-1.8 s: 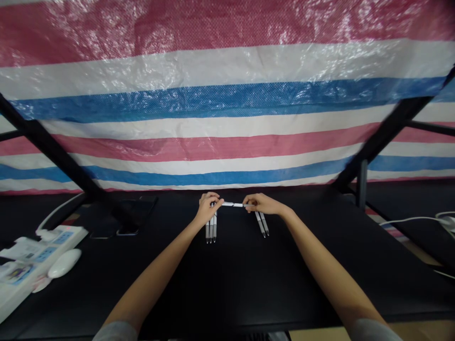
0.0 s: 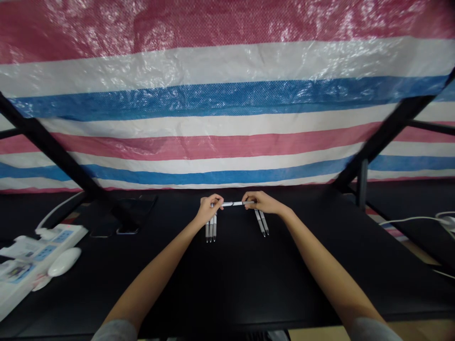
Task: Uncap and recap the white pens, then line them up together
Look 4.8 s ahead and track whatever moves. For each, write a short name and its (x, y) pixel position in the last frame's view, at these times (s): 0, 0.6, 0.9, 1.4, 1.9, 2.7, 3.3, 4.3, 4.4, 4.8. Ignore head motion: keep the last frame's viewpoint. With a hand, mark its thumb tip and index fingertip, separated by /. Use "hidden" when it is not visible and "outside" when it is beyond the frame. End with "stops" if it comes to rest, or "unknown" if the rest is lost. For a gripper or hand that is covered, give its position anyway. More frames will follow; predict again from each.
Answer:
white pen with gray grip: (234, 204) (234, 204) (234, 204) (229, 204) (221, 212) (217, 213) (215, 212) stops
left hand: (223, 199)/(224, 201) (224, 203)/(223, 197) (224, 203)/(223, 197) (216, 192)/(214, 188) (215, 194)/(214, 190) (213, 193)/(213, 190) (213, 194)/(213, 191) (213, 194)/(213, 191) (213, 194)/(212, 191) (209, 191)/(209, 188)
right hand: (245, 207)/(243, 205) (244, 206)/(245, 208) (243, 204)/(244, 211) (243, 203)/(244, 208) (263, 183)/(260, 190) stops

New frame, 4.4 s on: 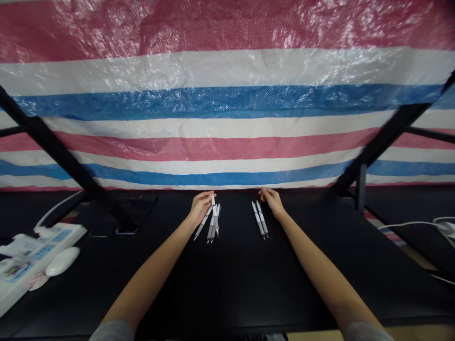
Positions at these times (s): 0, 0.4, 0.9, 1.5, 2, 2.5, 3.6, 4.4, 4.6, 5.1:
white pen with gray grip: (215, 213) (212, 213) (215, 214) (228, 229) (236, 232) (216, 219) (215, 223) stops
white pen with gray grip: (203, 223) (203, 223) (203, 223) (203, 232) (205, 241) (201, 227) stops
white pen with gray grip: (211, 224) (211, 224) (211, 224) (210, 229) (211, 240) (207, 225) stops
white pen with gray grip: (214, 228) (214, 228) (214, 228) (216, 227) (216, 240) (213, 222) stops
white pen with gray grip: (262, 219) (262, 219) (262, 219) (262, 219) (262, 219) (262, 219) (259, 214) (267, 206) (261, 212) (254, 218)
left hand: (213, 195)/(213, 192) (210, 192)/(209, 190) (213, 194)/(212, 192) (232, 216)/(234, 207) (239, 231)/(244, 211) (217, 208)/(221, 201) (219, 208)/(221, 206) (221, 202)/(221, 202) (228, 206)/(229, 201) (236, 212)/(236, 215)
right hand: (262, 187)/(260, 194) (262, 187)/(259, 195) (262, 187)/(259, 194) (261, 187)/(259, 195) (261, 187)/(259, 195) (256, 190)/(256, 197) (253, 192)/(253, 198) (248, 198)/(242, 195) (242, 208)/(234, 202) (236, 217)/(225, 204)

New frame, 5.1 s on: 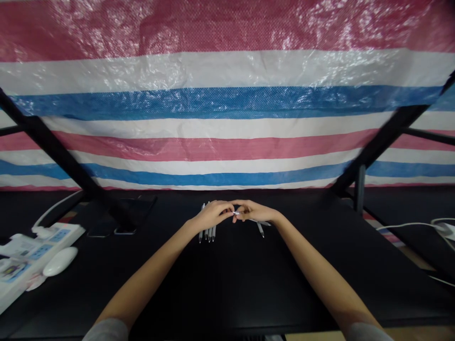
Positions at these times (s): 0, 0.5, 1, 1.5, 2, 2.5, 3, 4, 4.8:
white pen with gray grip: (252, 219) (235, 206) (235, 206) (235, 206) (235, 205) (235, 205) (235, 205) (227, 203) (222, 206)
left hand: (235, 212)/(235, 216) (219, 202)/(217, 204) (220, 202)/(217, 210) (220, 204)/(219, 207) (221, 204)/(218, 208) (220, 203)/(217, 210) (220, 202)/(217, 211) (210, 198)/(210, 205) (206, 198)/(207, 203)
right hand: (235, 218)/(224, 204) (241, 210)/(238, 211) (243, 211)/(241, 211) (244, 209)/(242, 210) (244, 208)/(242, 210) (244, 208)/(242, 209) (245, 208)/(243, 209) stops

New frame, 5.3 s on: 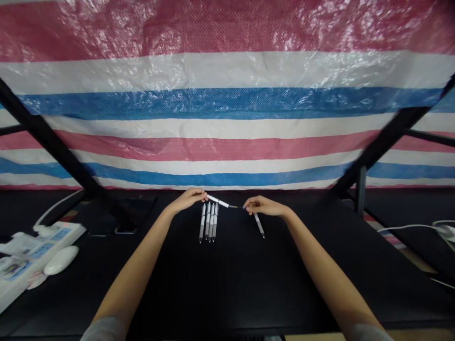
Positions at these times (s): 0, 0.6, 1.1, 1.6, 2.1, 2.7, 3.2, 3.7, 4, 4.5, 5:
white pen with gray grip: (224, 204) (233, 206) stops
left hand: (208, 194)/(208, 200) (217, 203)/(217, 209) (217, 202)/(217, 209) (218, 202)/(218, 209) (218, 202)/(218, 208) (220, 203)/(218, 207) (220, 205)/(219, 207) (217, 203)/(216, 206) stops

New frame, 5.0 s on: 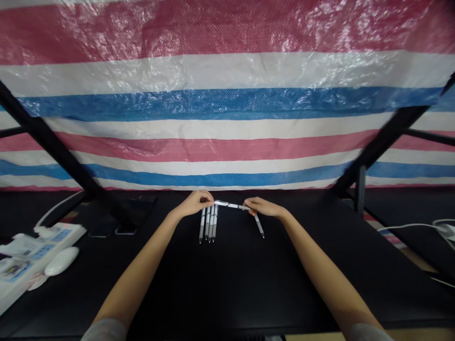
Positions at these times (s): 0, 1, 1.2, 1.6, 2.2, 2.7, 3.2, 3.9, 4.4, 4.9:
white pen with gray grip: (230, 206) (231, 205) (231, 206) (232, 208) (234, 206) (235, 201) (225, 199) (195, 211) stops
left hand: (215, 203)/(214, 206) (215, 203)/(214, 206) (215, 204)/(214, 206) (216, 205)/(216, 206) (218, 201)/(219, 203) (219, 192)/(219, 191) (216, 185)/(215, 176) (194, 194)/(193, 190) stops
right hand: (243, 202)/(246, 211) (242, 210)/(244, 211) (242, 209)/(244, 213) (242, 208)/(244, 216) (246, 210)/(248, 217) (246, 207)/(246, 213) (229, 211)/(231, 214) (261, 196)/(259, 198) (265, 197)/(265, 198) (265, 197)/(266, 198)

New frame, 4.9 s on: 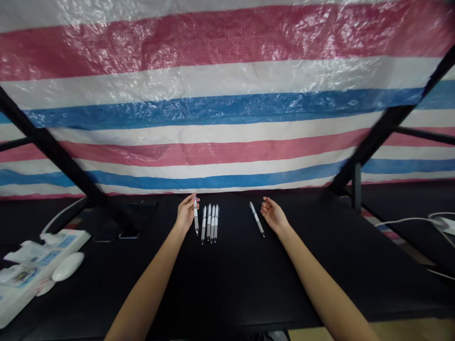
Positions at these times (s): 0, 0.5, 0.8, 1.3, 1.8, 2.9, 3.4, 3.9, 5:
white pen with gray grip: (204, 225) (204, 225) (204, 225) (204, 225) (204, 225) (205, 229) (205, 234) (212, 237) (212, 233)
white pen with gray grip: (209, 223) (209, 223) (209, 223) (209, 223) (209, 223) (209, 223) (208, 232) (216, 234) (215, 229)
white pen with gray grip: (213, 224) (213, 224) (213, 224) (213, 224) (213, 224) (213, 224) (212, 229) (219, 230) (219, 228)
white pen with gray grip: (196, 216) (200, 216) (201, 217) (200, 216) (202, 217) (201, 232) (201, 236) (209, 240) (207, 237)
white pen with gray grip: (257, 219) (257, 219) (257, 219) (257, 219) (257, 219) (254, 217) (245, 207) (243, 200) (235, 206)
left hand: (196, 198)/(196, 194) (201, 199)/(201, 193) (203, 199)/(202, 195) (202, 198)/(201, 194) (204, 199)/(203, 196) (212, 207)/(215, 205) (221, 216)/(221, 206) (225, 215)/(225, 207) (220, 208)/(222, 210)
right hand: (265, 198)/(265, 198) (262, 197)/(262, 199) (262, 197)/(262, 200) (260, 197)/(259, 200) (260, 198)/(259, 200) (253, 221)/(262, 223) (250, 211)/(252, 214) (254, 202)/(252, 203) (249, 205)/(245, 207)

